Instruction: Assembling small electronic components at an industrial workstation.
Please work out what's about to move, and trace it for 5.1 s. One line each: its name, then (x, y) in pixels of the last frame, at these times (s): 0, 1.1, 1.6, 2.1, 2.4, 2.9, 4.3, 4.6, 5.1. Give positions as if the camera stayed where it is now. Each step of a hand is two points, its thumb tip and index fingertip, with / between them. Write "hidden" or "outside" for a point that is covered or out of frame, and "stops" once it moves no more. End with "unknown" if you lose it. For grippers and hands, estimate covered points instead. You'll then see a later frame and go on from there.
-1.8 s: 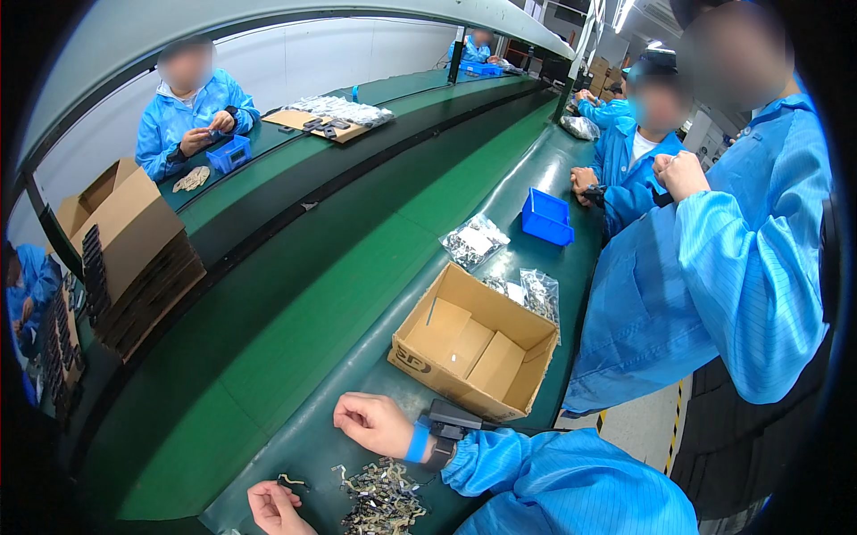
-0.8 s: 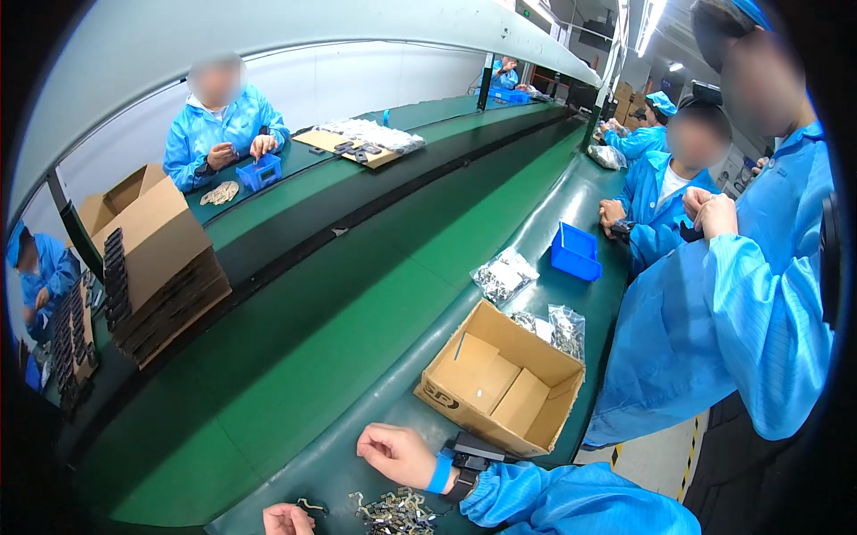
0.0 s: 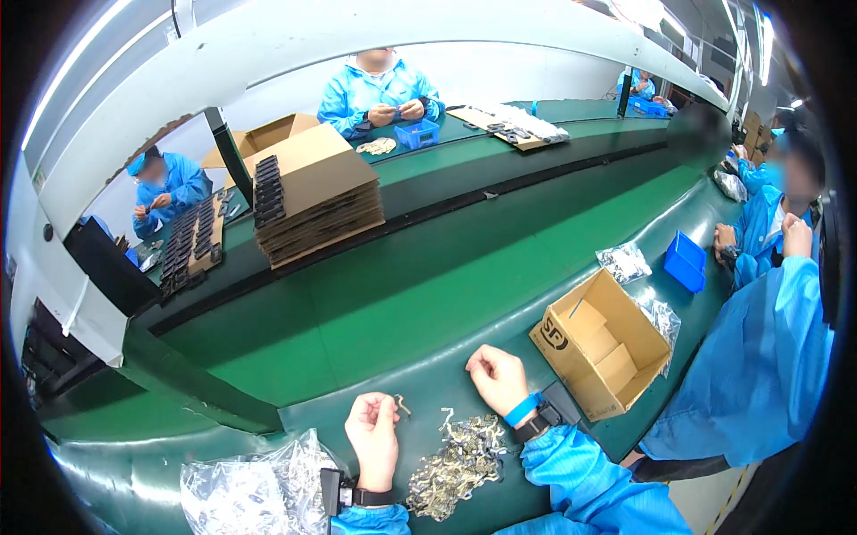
right hand: (476, 362)/(474, 367) (476, 357)/(470, 360) (462, 360)/(464, 364) (462, 364)/(466, 366) (461, 365)/(466, 368) (460, 371)/(465, 374) (598, 371)/(578, 381) (745, 271)/(737, 260) (741, 221)/(740, 214)

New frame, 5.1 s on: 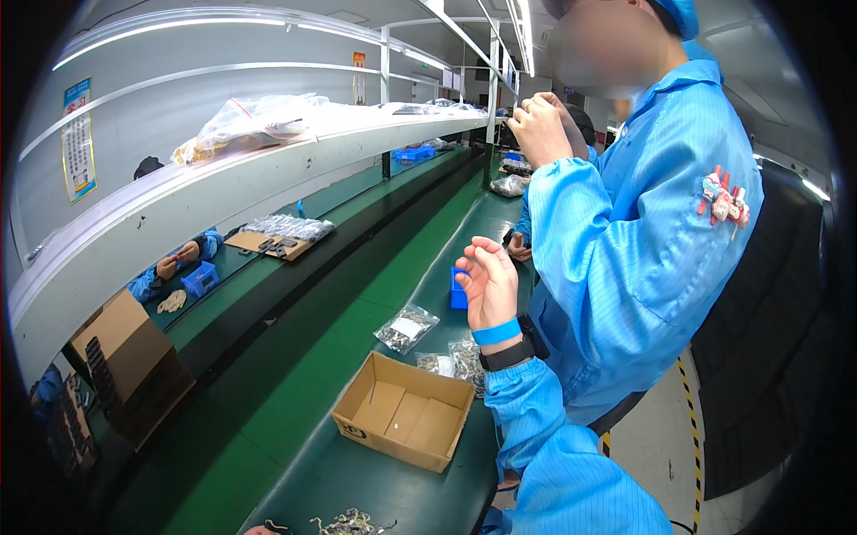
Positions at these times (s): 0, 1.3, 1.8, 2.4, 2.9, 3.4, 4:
right hand: (480, 247)/(478, 240) (309, 482)/(303, 477) (315, 476)/(314, 471) (313, 465)/(306, 471) (311, 477)/(308, 479) (315, 480)/(315, 476) (313, 472)/(312, 471)

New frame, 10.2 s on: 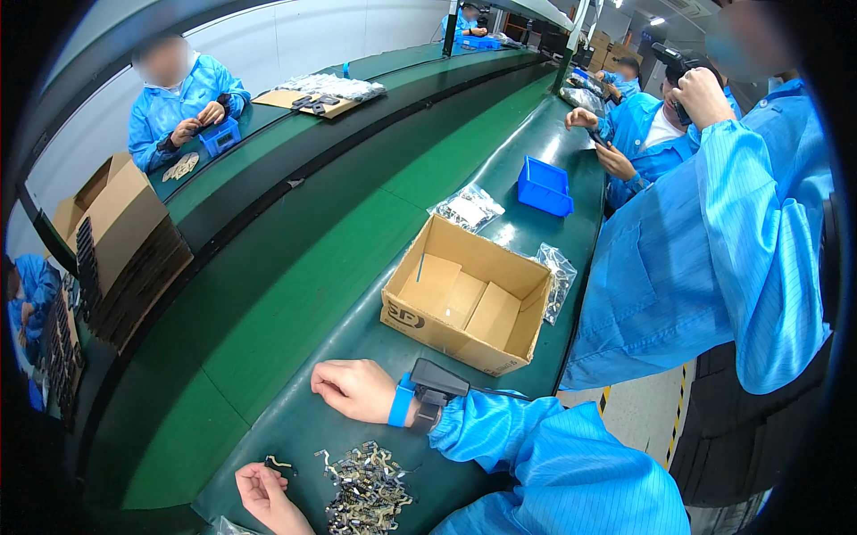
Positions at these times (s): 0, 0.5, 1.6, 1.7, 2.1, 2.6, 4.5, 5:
small gold and black flex cable: (279, 463) hidden (286, 457) (285, 456) (283, 458) (279, 459) (264, 452) (264, 447)
right hand: (323, 387)/(323, 385) (324, 388)/(323, 386) (340, 373)/(340, 377) stops

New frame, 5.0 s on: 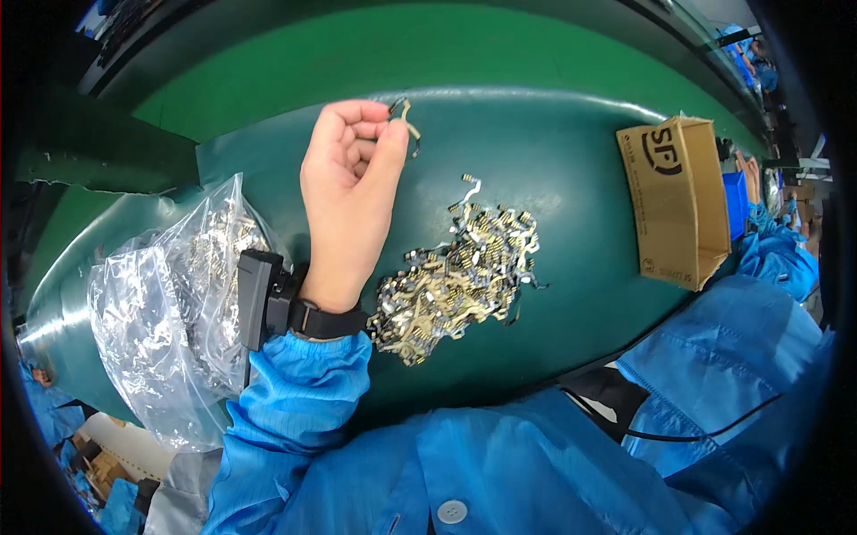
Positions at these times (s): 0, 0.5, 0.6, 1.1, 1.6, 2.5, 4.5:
small gold and black flex cable: (406, 122) (387, 138) (388, 141) (373, 143) (375, 149) (371, 152) (369, 153)
left hand: (401, 123)/(387, 112) (369, 138)/(362, 125) (372, 145)/(360, 134) (345, 138)/(346, 140) (355, 142)/(356, 146) (346, 143)/(345, 149) (352, 149)/(343, 146)

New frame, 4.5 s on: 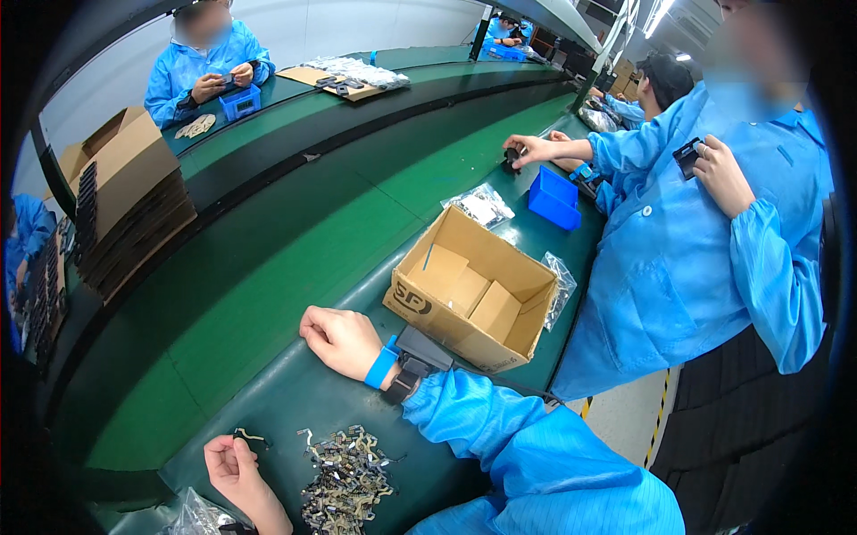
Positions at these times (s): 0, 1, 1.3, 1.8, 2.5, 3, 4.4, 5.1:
small gold and black flex cable: (249, 436) (253, 436) (252, 437) (260, 434) (257, 434) (259, 433) (268, 436) (269, 431)
black plastic housing assembly: (512, 160) (512, 160) (512, 160) (448, 181) (303, 239) (266, 291) (175, 368) hidden
left hand: (239, 439)/(233, 440) (240, 438)/(239, 442) (240, 439)/(239, 443) (250, 436)/(246, 440) (244, 437)/(243, 438) (246, 437)/(247, 437) (249, 431)/(249, 429) (259, 437)/(255, 435)

